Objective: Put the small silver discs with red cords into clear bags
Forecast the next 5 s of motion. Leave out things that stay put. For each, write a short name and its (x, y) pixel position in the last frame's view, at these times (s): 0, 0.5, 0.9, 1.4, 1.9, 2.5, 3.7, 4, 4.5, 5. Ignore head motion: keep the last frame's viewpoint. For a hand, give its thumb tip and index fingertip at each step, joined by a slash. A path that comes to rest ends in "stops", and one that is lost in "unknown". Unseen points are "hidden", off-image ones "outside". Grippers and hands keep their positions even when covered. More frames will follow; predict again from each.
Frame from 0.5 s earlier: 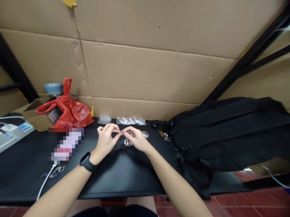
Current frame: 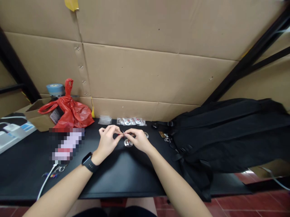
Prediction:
small silver disc: (124, 134) (125, 135) (125, 138) (121, 136) (120, 134) (121, 135) (127, 130) (130, 127) (137, 128) (135, 139)
small silver disc: (128, 143) (128, 143) (128, 143) (127, 142) (125, 134) (123, 135) (128, 130) (131, 127) (138, 128) (136, 139)
small clear plastic bag: hidden hidden hidden hidden hidden hidden (104, 120) (104, 118) (129, 138) (125, 134)
short red cord: (122, 135) (124, 136) (124, 136) (118, 135) (118, 134) hidden (125, 130) (127, 127) (134, 127) hidden
left hand: (131, 134)/(129, 132) (131, 132)/(132, 129) (133, 139)/(134, 139) (129, 135)/(130, 137) (129, 133)/(129, 135) (131, 133)/(132, 134) (113, 126)/(116, 120) (113, 121)/(116, 114) (138, 145)/(137, 147) (138, 149)/(142, 142)
right hand: (135, 134)/(133, 134) (137, 135)/(136, 136) (137, 134)/(135, 136) (140, 141)/(140, 141) (136, 134)/(137, 134) (134, 135)/(131, 129) (137, 135)/(137, 126) (139, 133)/(140, 124) (144, 132)/(143, 124) (146, 146)/(142, 136)

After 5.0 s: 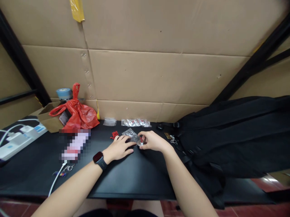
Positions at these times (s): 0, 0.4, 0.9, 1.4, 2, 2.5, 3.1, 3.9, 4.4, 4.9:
small silver disc: (140, 140) (138, 138) (134, 136) (130, 133) (130, 134) (130, 136) (129, 137) (129, 128) stops
small silver disc: (141, 140) (139, 138) (135, 136) (130, 133) (130, 134) (130, 136) (129, 137) (129, 128) stops
small clear plastic bag: (130, 135) (130, 134) (129, 134) (129, 134) (129, 134) (129, 137) (129, 137) (129, 128) stops
small silver disc: hidden hidden hidden hidden hidden hidden hidden hidden (148, 136) (127, 132)
short red cord: hidden hidden hidden hidden hidden hidden hidden hidden (112, 134) (124, 135)
left hand: (143, 150)/(147, 144) (142, 152)/(147, 145) (142, 152)/(146, 145) (138, 143)/(137, 142) (135, 139)/(138, 132) (139, 140)/(138, 136) (136, 136)/(134, 138) (122, 139)/(123, 138) (124, 132)/(122, 133) (135, 135)/(135, 135)
right hand: (151, 147)/(147, 138) (147, 144)/(146, 137) (146, 137)/(141, 132) (145, 145)/(143, 138) (144, 136)/(143, 137) (141, 137)/(140, 133) (142, 136)/(141, 133) (152, 139)/(150, 130) (158, 138)/(157, 132) (137, 138)/(138, 128)

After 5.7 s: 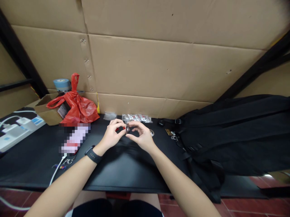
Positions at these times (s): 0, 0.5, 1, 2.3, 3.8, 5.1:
small silver disc: (127, 129) (128, 128) (128, 129) (131, 139) stops
small silver disc: (151, 133) (151, 133) (151, 133) (149, 131) (130, 127) (130, 130)
short red cord: (124, 128) (125, 128) (126, 128) (131, 138) hidden hidden
short red cord: hidden hidden hidden (111, 131) (126, 128) (129, 131)
left hand: (137, 129)/(137, 129) (138, 129)/(138, 130) (137, 128)/(137, 127) (123, 132)/(122, 133) (137, 129)/(138, 128) (138, 134)/(139, 131)
right hand: (137, 135)/(139, 125) (136, 137)/(140, 125) (140, 130)/(139, 132) (159, 135)/(158, 128) (139, 133)/(140, 124) (140, 130)/(140, 134)

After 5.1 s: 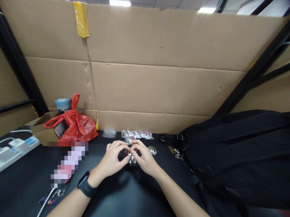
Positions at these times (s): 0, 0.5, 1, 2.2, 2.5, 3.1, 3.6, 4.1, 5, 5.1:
small silver disc: (132, 161) (131, 162) (129, 152) (131, 150) (134, 148) (141, 142) (142, 147) (143, 157) hidden hidden
small silver disc: (130, 151) (127, 154) (127, 152) (130, 150) (133, 148) (140, 143) (141, 148) (142, 157) hidden hidden
small clear plastic bag: hidden hidden hidden (109, 134) (109, 134) (112, 131) (131, 153) (133, 154) stops
short red cord: hidden (133, 158) (134, 150) (134, 150) (137, 148) (143, 142) (144, 146) (145, 155) hidden hidden
short red cord: (129, 151) (124, 152) (125, 152) (127, 151) (130, 148) (137, 143) hidden hidden hidden hidden
left hand: (139, 155)/(140, 151) (135, 151)/(136, 154) (136, 150)/(137, 152) (120, 144)/(121, 139) (120, 143)/(123, 138) (123, 139)/(125, 139) (142, 163)/(143, 162) (144, 171)/(149, 160) (143, 175)/(150, 167) (142, 172)/(148, 168)
right hand: (141, 149)/(141, 154) (141, 160)/(140, 156) (140, 149)/(141, 151) (140, 155)/(139, 146) (142, 153)/(142, 143) (149, 146)/(149, 137) (151, 153)/(148, 142) (154, 166)/(150, 154) (145, 154)/(143, 146) (145, 153)/(143, 148)

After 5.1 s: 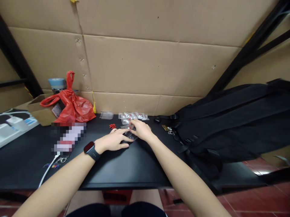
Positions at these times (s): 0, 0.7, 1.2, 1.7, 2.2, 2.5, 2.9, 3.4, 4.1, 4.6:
small silver disc: hidden (127, 127) (127, 130) (127, 129) (127, 128) (137, 125) (139, 119) (138, 121) (138, 121) hidden
small silver disc: hidden (127, 127) (127, 130) (127, 129) (127, 128) (137, 125) (139, 119) (138, 121) (138, 121) hidden
small clear plastic bag: (129, 131) (127, 128) (127, 130) (124, 131) (126, 129) (137, 125) (138, 119) (138, 121) (138, 121) hidden
small silver disc: hidden hidden hidden hidden hidden hidden hidden (146, 128) (146, 123) (140, 122)
left hand: (138, 145)/(143, 142) (134, 132)/(134, 133) (132, 130)/(133, 124) (129, 133)/(134, 131) (132, 129)/(132, 131) (124, 123)/(125, 124) (121, 124)/(122, 122) (124, 128)/(124, 128) (122, 123)/(122, 125) (126, 125)/(126, 123)
right hand: (140, 131)/(139, 126) (144, 135)/(141, 132) (143, 129)/(142, 128) (140, 134)/(136, 126) (140, 133)/(137, 121) (152, 126)/(149, 119) (151, 121)/(151, 114) (156, 132)/(155, 125) (154, 127)/(154, 121) (147, 127)/(147, 120)

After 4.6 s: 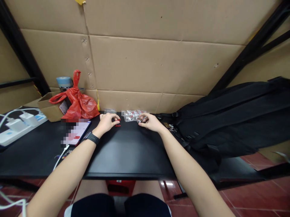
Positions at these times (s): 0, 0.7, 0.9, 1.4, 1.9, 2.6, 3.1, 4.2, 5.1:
small silver disc: (143, 119) (127, 120) (127, 119) (127, 119) (129, 119) (129, 123) (130, 136) stops
small silver disc: hidden hidden hidden hidden hidden hidden hidden (145, 117) (129, 119)
short red cord: (119, 120) (123, 119) (123, 120) (124, 119) (127, 119) (129, 125) (132, 133) stops
short red cord: hidden hidden hidden hidden hidden hidden (118, 125) (124, 119) (127, 120)
left hand: (130, 121)/(130, 120) (137, 120)/(136, 121) (137, 119)/(137, 120) (139, 120)/(138, 120) (137, 119)/(138, 119) (140, 128)/(141, 125) (129, 127)/(129, 127) (135, 119)/(136, 119) (138, 119)/(137, 120)
right hand: (149, 124)/(149, 117) (137, 125)/(139, 117) (137, 124)/(139, 117) (138, 126)/(140, 119) (138, 124)/(140, 120) (141, 123)/(141, 125) (143, 130)/(143, 131) (151, 123)/(150, 114) (139, 119)/(138, 122)

